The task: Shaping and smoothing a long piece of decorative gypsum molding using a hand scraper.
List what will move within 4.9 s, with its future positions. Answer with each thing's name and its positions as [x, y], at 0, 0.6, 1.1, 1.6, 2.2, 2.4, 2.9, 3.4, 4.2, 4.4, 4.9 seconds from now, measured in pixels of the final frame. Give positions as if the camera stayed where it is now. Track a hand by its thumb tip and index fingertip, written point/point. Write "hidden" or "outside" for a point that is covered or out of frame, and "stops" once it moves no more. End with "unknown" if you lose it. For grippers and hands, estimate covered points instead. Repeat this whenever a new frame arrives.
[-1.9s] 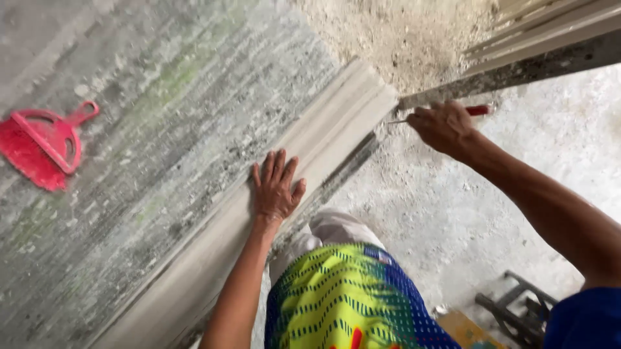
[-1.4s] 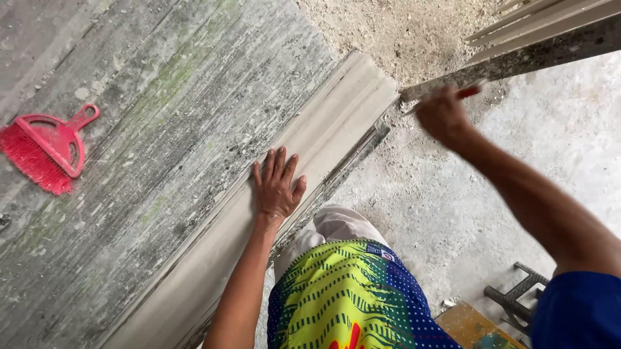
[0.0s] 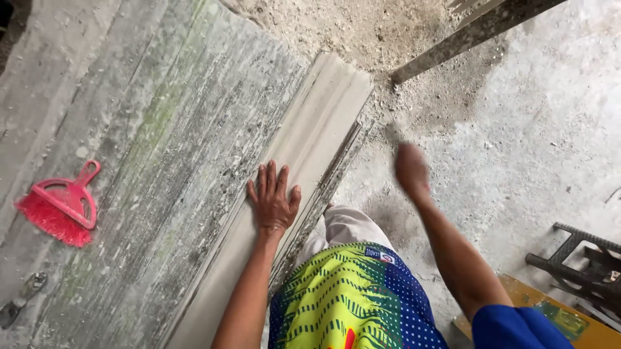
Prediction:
red-handled metal scraper: [406, 155] [387, 208] [418, 118] [417, 81] [399, 84] [402, 84] [372, 74] [367, 61] [369, 67] [364, 49] [378, 35]
left hand: [298, 187]/[286, 167] [296, 190]/[284, 170] [346, 133]/[312, 108] [370, 105]/[335, 72] [372, 104]/[335, 71] [372, 105]/[335, 72] [371, 106]/[335, 73] [370, 107]/[334, 74] [370, 114]/[331, 77] [371, 110]/[332, 75] [373, 108]/[333, 74]
right hand: [404, 156]/[407, 154] [383, 195]/[383, 183] [405, 105]/[396, 102] [399, 81]/[385, 86] [385, 78]/[375, 88] [390, 73]/[379, 83] [364, 63]/[358, 73] [354, 49]/[349, 61] [352, 54]/[346, 64] [357, 35]/[353, 54] [371, 13]/[363, 26]

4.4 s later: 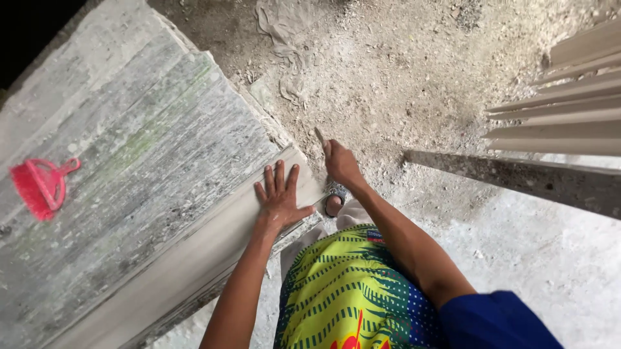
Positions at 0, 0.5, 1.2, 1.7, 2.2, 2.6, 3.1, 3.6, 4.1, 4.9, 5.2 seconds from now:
red-handled metal scraper: [331, 155] [348, 148] [368, 200] [386, 192] [379, 217] [373, 210] [363, 208] [366, 201] [364, 192] [278, 179] [275, 167]
left hand: [314, 212]/[294, 166] [315, 212]/[295, 166] [309, 216]/[293, 167] [304, 215]/[294, 165] [332, 200]/[335, 193] [328, 183]/[323, 182] [325, 185]/[319, 185] [346, 169]/[333, 164] [238, 182]/[217, 167] [185, 246]/[149, 254] [189, 244]/[150, 253]
right hand: [326, 144]/[323, 153] [345, 130]/[341, 133] [357, 203]/[350, 197] [370, 191]/[371, 187] [366, 216]/[361, 207] [358, 210]/[356, 202] [353, 210]/[346, 201] [361, 201]/[359, 194] [358, 191]/[358, 179] [274, 180]/[268, 167] [263, 169]/[266, 163]

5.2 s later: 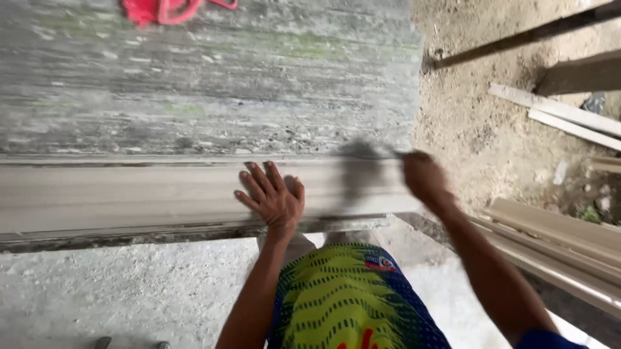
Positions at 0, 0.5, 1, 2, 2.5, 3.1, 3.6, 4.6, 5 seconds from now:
red-handled metal scraper: [415, 167] [470, 182] [473, 185] [319, 147] [294, 136] [350, 132] [355, 138] [253, 124] [202, 142]
left hand: [295, 176]/[264, 161] [298, 178]/[275, 162] [293, 178]/[271, 168] [238, 193]/[202, 211] [241, 190]/[203, 210] [245, 190]/[205, 211] [246, 188]/[205, 209] [114, 198]/[71, 222] [114, 197]/[70, 223]
right hand: [406, 161]/[403, 157] [462, 179]/[458, 168] [461, 178]/[462, 179] [314, 165]/[305, 157] [325, 159]/[315, 152] [335, 153]/[327, 148] [336, 157]/[325, 148] [237, 154]/[245, 143] [179, 162]/[181, 155]

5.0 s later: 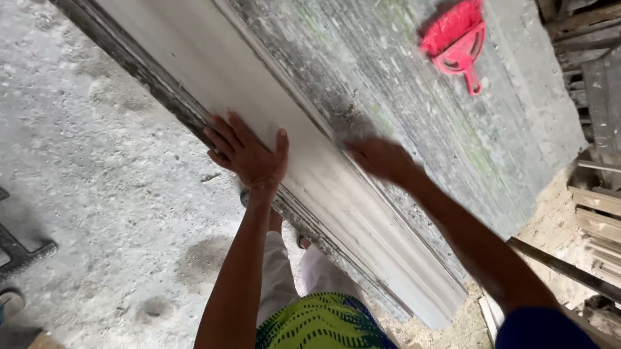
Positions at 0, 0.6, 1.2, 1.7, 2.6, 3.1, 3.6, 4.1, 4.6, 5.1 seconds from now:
red-handled metal scraper: [378, 155] [380, 144] [329, 94] outside outside outside outside outside outside outside
left hand: [281, 129]/[225, 112] [287, 132]/[227, 114] [288, 138]/[231, 118] [204, 112]/[153, 77] outside outside outside outside outside unknown
right hand: [348, 151]/[343, 143] [352, 146]/[344, 137] [295, 81]/[293, 78] outside outside outside outside outside outside outside

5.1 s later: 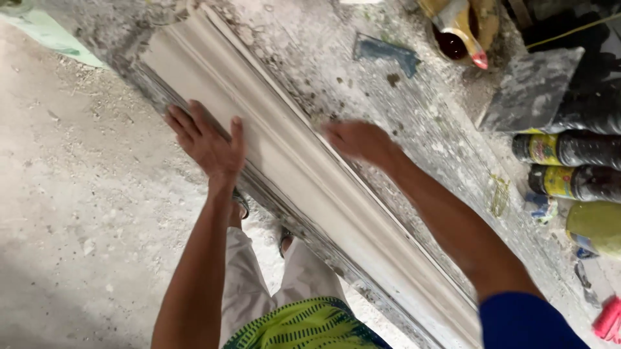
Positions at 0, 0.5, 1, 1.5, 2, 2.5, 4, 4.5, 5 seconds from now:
red-handled metal scraper: [354, 138] [373, 165] [303, 83] [268, 24] [244, 3] [324, 98] [153, 16] outside outside
left hand: [234, 116]/[186, 99] [239, 115]/[188, 98] [238, 112]/[187, 96] [239, 117]/[193, 100] [240, 117]/[195, 102] [240, 113]/[193, 98] outside outside outside
right hand: [327, 133]/[322, 126] [338, 151]/[333, 144] [271, 71]/[274, 68] [246, 25]/[252, 14] outside [305, 88]/[309, 73] [137, 17]/outside outside outside

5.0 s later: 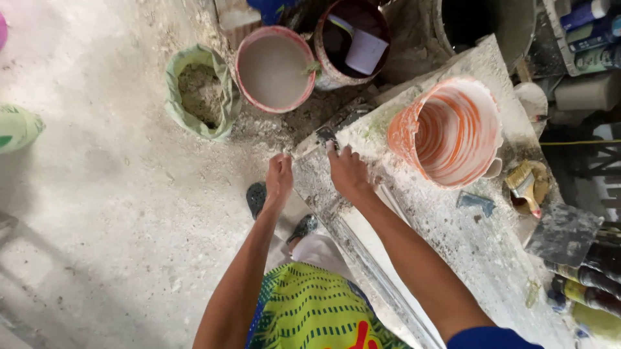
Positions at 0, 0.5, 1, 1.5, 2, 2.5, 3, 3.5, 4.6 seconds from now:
red-handled metal scraper: [346, 163] [366, 128] [326, 163] [354, 263] [370, 259] [376, 262] [377, 270] [360, 251] [372, 249]
left hand: [287, 157]/[282, 157] [279, 151]/[284, 153] [258, 142]/[267, 144] [260, 179]/[259, 190] [296, 203]/[284, 190] [302, 235]/[291, 224] [321, 222]/[311, 212] [323, 218]/[314, 209] [325, 214]/[317, 206]
right hand: [340, 165]/[334, 142] [360, 136]/[361, 137] [312, 155]/[313, 162] [343, 251]/[345, 246] [364, 251]/[361, 245] [370, 267]/[367, 249] [370, 274]/[368, 259] [356, 252]/[352, 236] [364, 238]/[361, 237]

